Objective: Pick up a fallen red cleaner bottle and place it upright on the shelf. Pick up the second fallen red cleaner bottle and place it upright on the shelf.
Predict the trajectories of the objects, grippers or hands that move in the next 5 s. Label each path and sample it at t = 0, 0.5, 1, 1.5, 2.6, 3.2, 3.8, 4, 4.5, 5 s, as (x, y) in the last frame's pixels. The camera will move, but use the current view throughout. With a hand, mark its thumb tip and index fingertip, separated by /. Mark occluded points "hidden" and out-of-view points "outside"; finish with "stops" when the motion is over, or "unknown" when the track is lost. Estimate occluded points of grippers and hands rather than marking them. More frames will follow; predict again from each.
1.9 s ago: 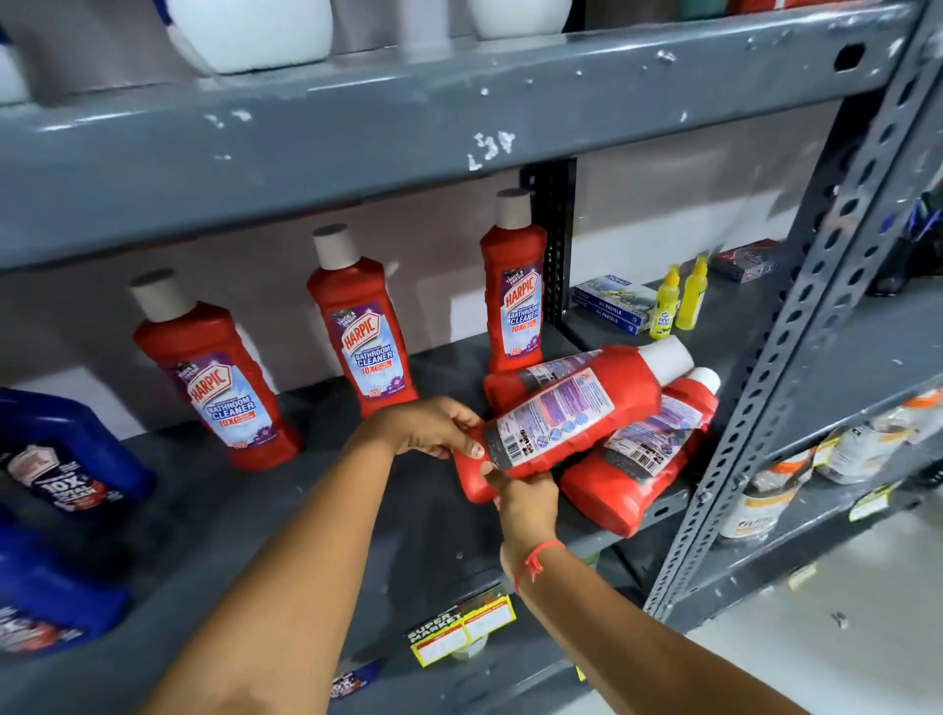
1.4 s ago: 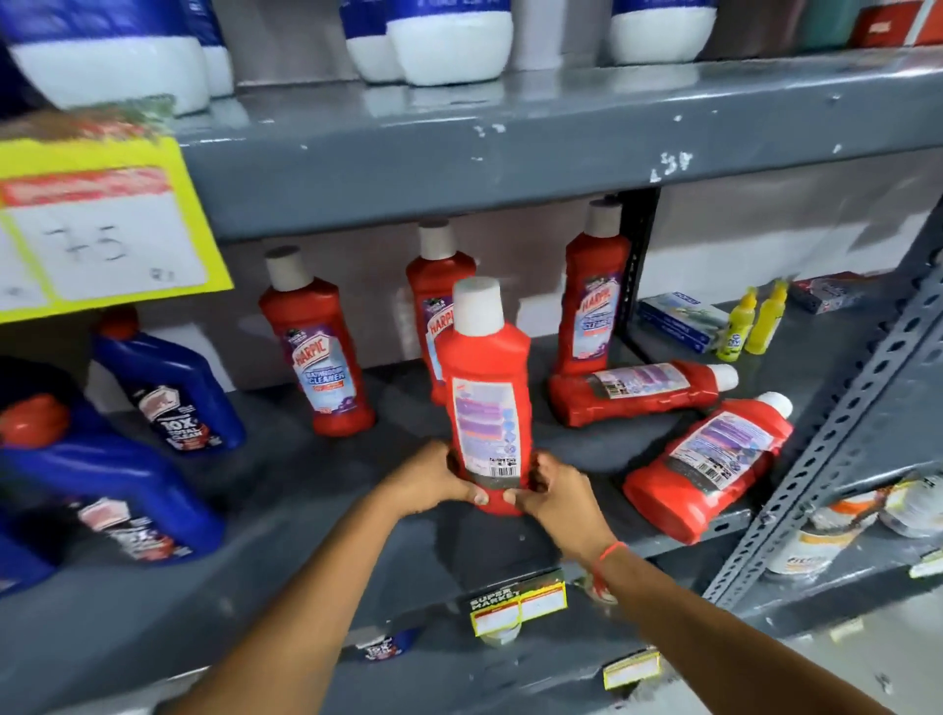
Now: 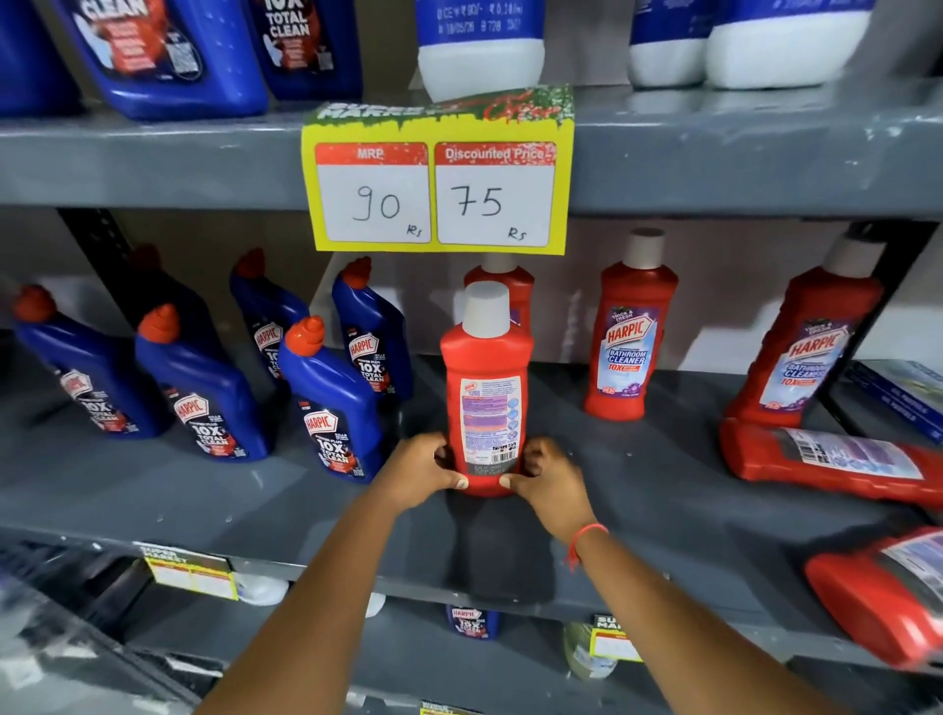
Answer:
red Harpic cleaner bottle with white cap: (843, 461) (843, 461) (843, 461) (843, 461) (855, 459) (857, 466) (808, 421) (751, 419) (640, 409) (632, 397)
left hand: (464, 487)/(461, 459) (460, 476)/(459, 473) (463, 483)/(463, 445) (467, 482)/(459, 443) (754, 431)/(745, 427) (759, 455)/(757, 455) (707, 486)/(714, 460) (679, 492)/(684, 469) (615, 485)/(601, 454) (609, 479)/(592, 441)
right hand: (502, 485)/(514, 461) (457, 502)/(484, 454) (480, 489)/(487, 444) (480, 489)/(486, 446) (790, 473)/(778, 471) (760, 466)/(777, 471) (721, 503)/(762, 473) (690, 507)/(726, 485) (631, 501)/(637, 461) (640, 499)/(630, 451)

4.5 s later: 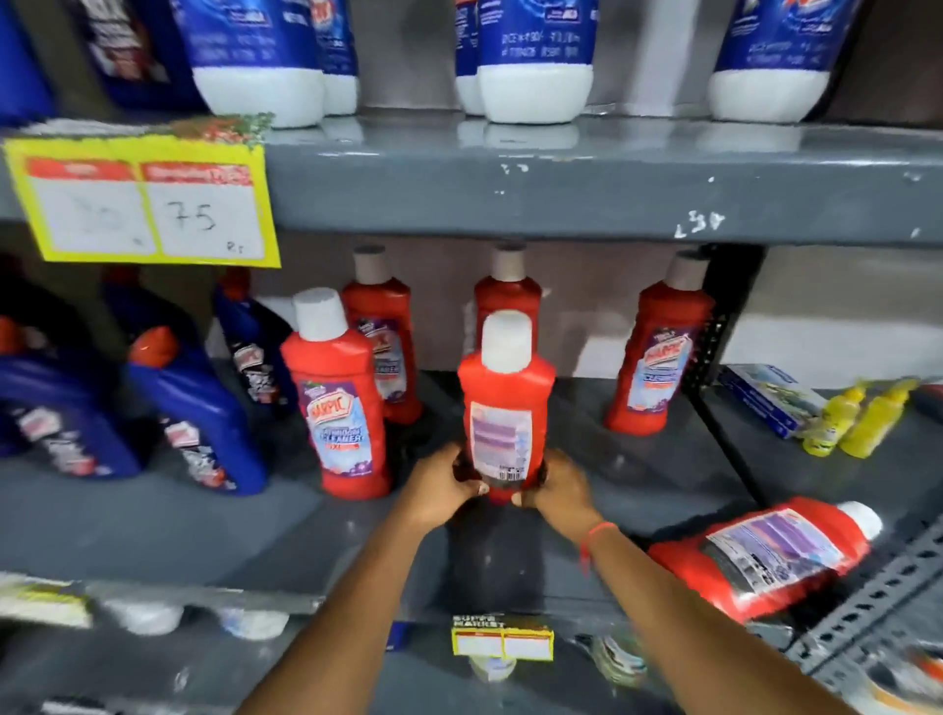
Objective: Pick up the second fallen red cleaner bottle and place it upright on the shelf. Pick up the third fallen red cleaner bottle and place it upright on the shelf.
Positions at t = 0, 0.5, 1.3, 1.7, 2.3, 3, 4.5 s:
red Harpic cleaner bottle with white cap: (769, 556) (769, 556) (769, 556) (769, 556) (769, 556) (752, 554) (669, 413)
left hand: (485, 487)/(477, 458) (482, 482)/(471, 445) (480, 485)/(476, 473) (470, 469)/(477, 439) (487, 483)/(474, 455) (674, 535)/(687, 541) (648, 481)/(637, 442)
right hand: (497, 502)/(511, 463) (508, 499)/(505, 453) (488, 497)/(501, 453) (487, 500)/(495, 457) (512, 496)/(508, 456) (713, 567)/(710, 546) (676, 494)/(687, 466)

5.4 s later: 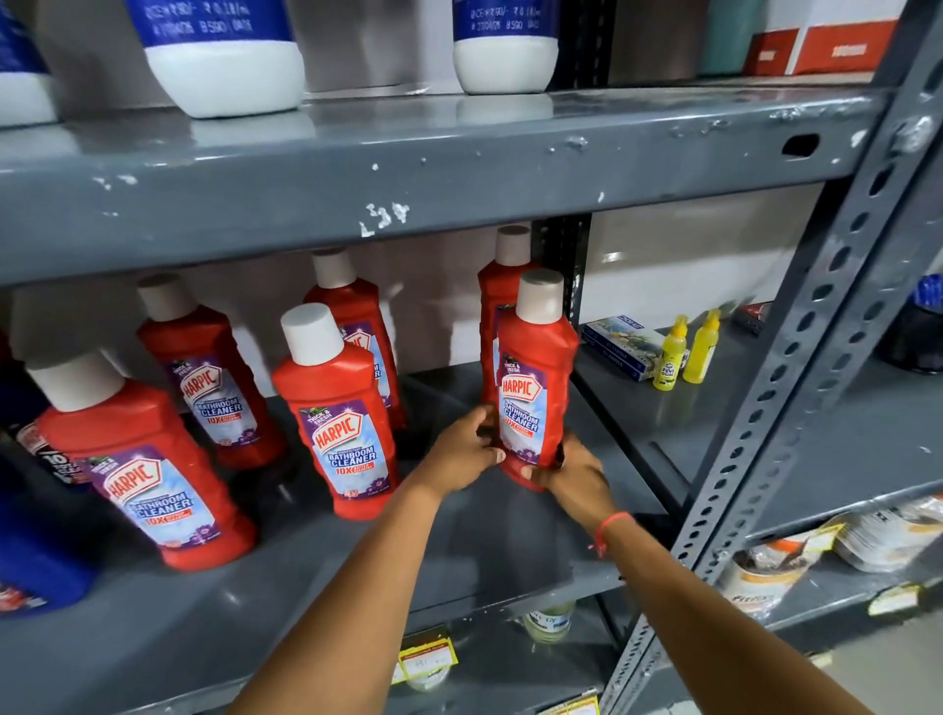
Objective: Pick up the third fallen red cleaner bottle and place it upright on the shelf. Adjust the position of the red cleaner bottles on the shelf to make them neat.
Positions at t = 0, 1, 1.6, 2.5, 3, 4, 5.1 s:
red Harpic cleaner bottle with white cap: (147, 472) (147, 472) (147, 472) (147, 472) (147, 472) (159, 462) (167, 501)
red Harpic cleaner bottle with white cap: (336, 422) (336, 422) (336, 422) (348, 423) (356, 458) (369, 458) (369, 458)
red Harpic cleaner bottle with white cap: (532, 385) (543, 400) (556, 417) stops
left hand: (504, 455)/(503, 410) (518, 486)/(502, 468) (495, 527)/(479, 494) (353, 517)/(337, 498) (362, 554)/(341, 525) (171, 555)/(171, 538) (182, 591)/(179, 580)
right hand: (512, 470)/(528, 434) (553, 490)/(549, 457) (564, 534)/(563, 545) (384, 512)/(393, 487) (394, 546)/(392, 521) (198, 557)/(232, 511) (216, 592)/(242, 555)

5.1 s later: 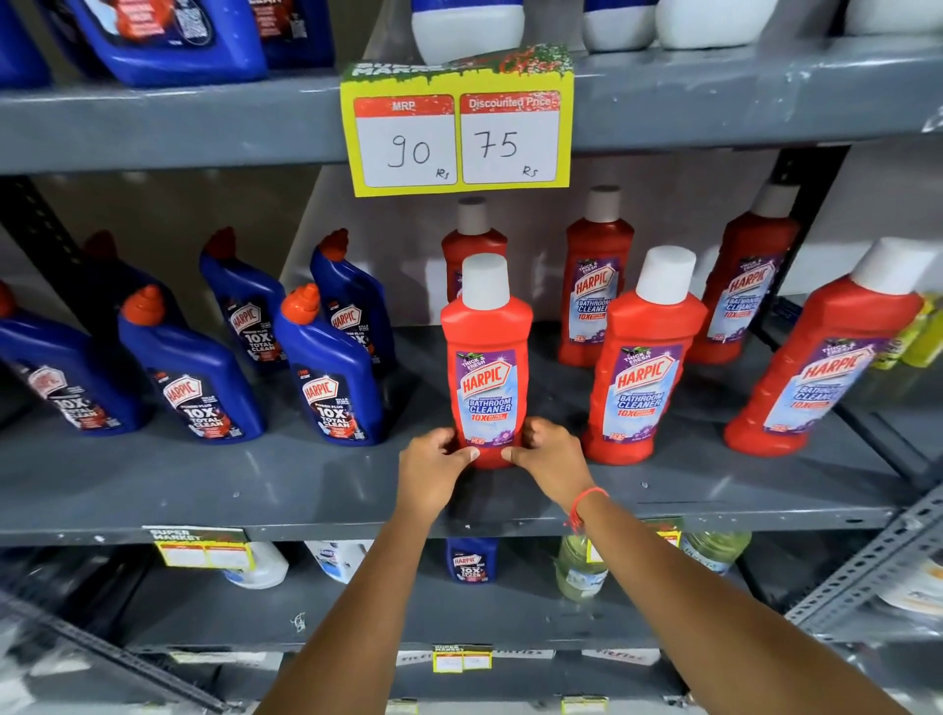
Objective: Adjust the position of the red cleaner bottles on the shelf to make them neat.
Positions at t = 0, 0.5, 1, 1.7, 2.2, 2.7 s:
left hand: (473, 446)/(463, 440) (469, 446)/(457, 433) (521, 465)/(516, 472) (603, 442)/(588, 435) (612, 434)/(596, 428) (715, 447)/(698, 432)
right hand: (500, 452)/(509, 432) (495, 452)/(505, 432) (608, 481)/(593, 458) (637, 445)/(636, 432) (642, 440)/(646, 428) (803, 451)/(810, 439)

